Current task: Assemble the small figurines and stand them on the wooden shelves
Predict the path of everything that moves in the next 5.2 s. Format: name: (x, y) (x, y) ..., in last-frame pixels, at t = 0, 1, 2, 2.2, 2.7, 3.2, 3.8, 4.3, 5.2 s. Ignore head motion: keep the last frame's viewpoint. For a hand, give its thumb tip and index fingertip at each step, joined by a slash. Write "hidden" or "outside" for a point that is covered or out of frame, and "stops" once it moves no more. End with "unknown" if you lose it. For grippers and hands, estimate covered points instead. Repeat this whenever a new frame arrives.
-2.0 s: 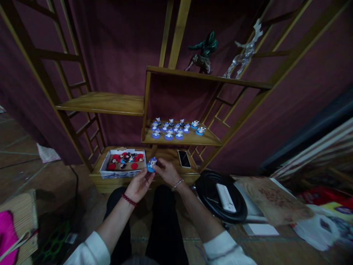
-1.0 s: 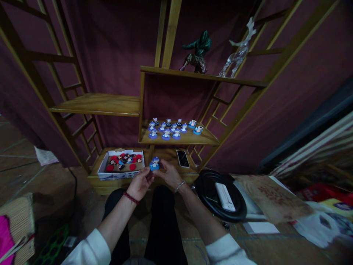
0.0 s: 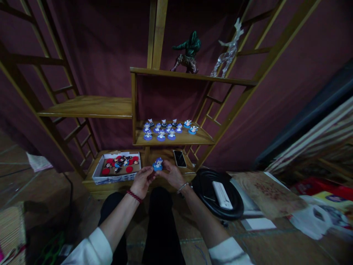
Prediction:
small figurine on a light blue base: (158, 165) (177, 157) (190, 142) (189, 139) (188, 136) (186, 134) stops
left hand: (154, 169)/(152, 169) (171, 164)/(171, 160) (186, 157)/(189, 146) (186, 155)/(190, 144) (185, 152)/(191, 141) (187, 153)/(190, 141) (187, 153)/(189, 141) stops
right hand: (157, 172)/(157, 167) (175, 164)/(175, 157) (186, 147)/(188, 141) (186, 144)/(188, 138) (185, 140)/(187, 134) (183, 140)/(185, 132) (184, 140)/(184, 134) (184, 140)/(183, 133) (182, 140)/(182, 129)

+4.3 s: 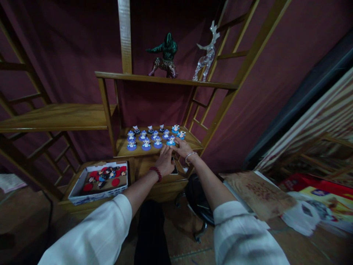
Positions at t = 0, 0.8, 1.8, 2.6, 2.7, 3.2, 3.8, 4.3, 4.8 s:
left hand: (172, 162)/(173, 149) (173, 163)/(173, 148) (171, 164)/(173, 149) (171, 163)/(174, 149) (170, 164)/(174, 149) (171, 163)/(174, 149) (171, 164)/(173, 149) (170, 166)/(170, 152) (168, 169)/(169, 153)
right hand: (170, 147)/(170, 139) (169, 147)/(169, 135) (176, 147)/(175, 137) (173, 146)/(173, 137) (173, 146)/(173, 137) (173, 146)/(173, 136) (176, 146)/(175, 137) (178, 148)/(177, 139) (180, 150)/(178, 146)

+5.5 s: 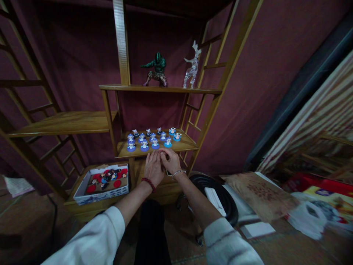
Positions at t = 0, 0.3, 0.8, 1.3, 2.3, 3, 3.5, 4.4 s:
right hand: (163, 154)/(158, 151) (157, 153)/(152, 151) (152, 153)/(147, 149) (152, 155)/(146, 151) (143, 153)/(139, 150) (130, 134)/(127, 131) (130, 138)/(127, 134) (130, 138)/(127, 136)

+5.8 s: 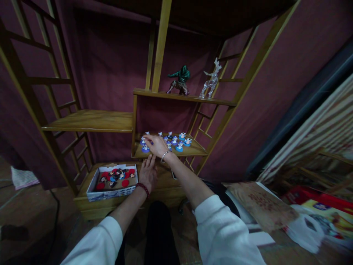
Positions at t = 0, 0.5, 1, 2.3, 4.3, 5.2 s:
left hand: (156, 170)/(157, 166) (152, 176)/(156, 168) (145, 182)/(145, 174) (122, 199)/(124, 189) (125, 185)/(126, 187) (126, 184)/(126, 187)
right hand: (146, 141)/(143, 137) (145, 156)/(141, 153) (137, 172)/(133, 170) (130, 185)/(126, 185) unknown

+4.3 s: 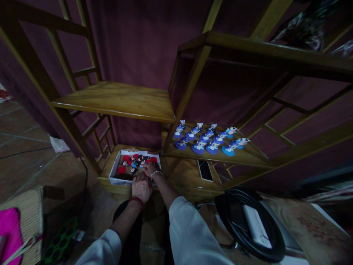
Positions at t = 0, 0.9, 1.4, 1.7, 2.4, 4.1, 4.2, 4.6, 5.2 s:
left hand: (149, 180)/(148, 182) (150, 180)/(149, 181) (148, 180)/(149, 178) (146, 179)/(146, 174) (135, 176)/(137, 172) (139, 170)/(140, 171) stops

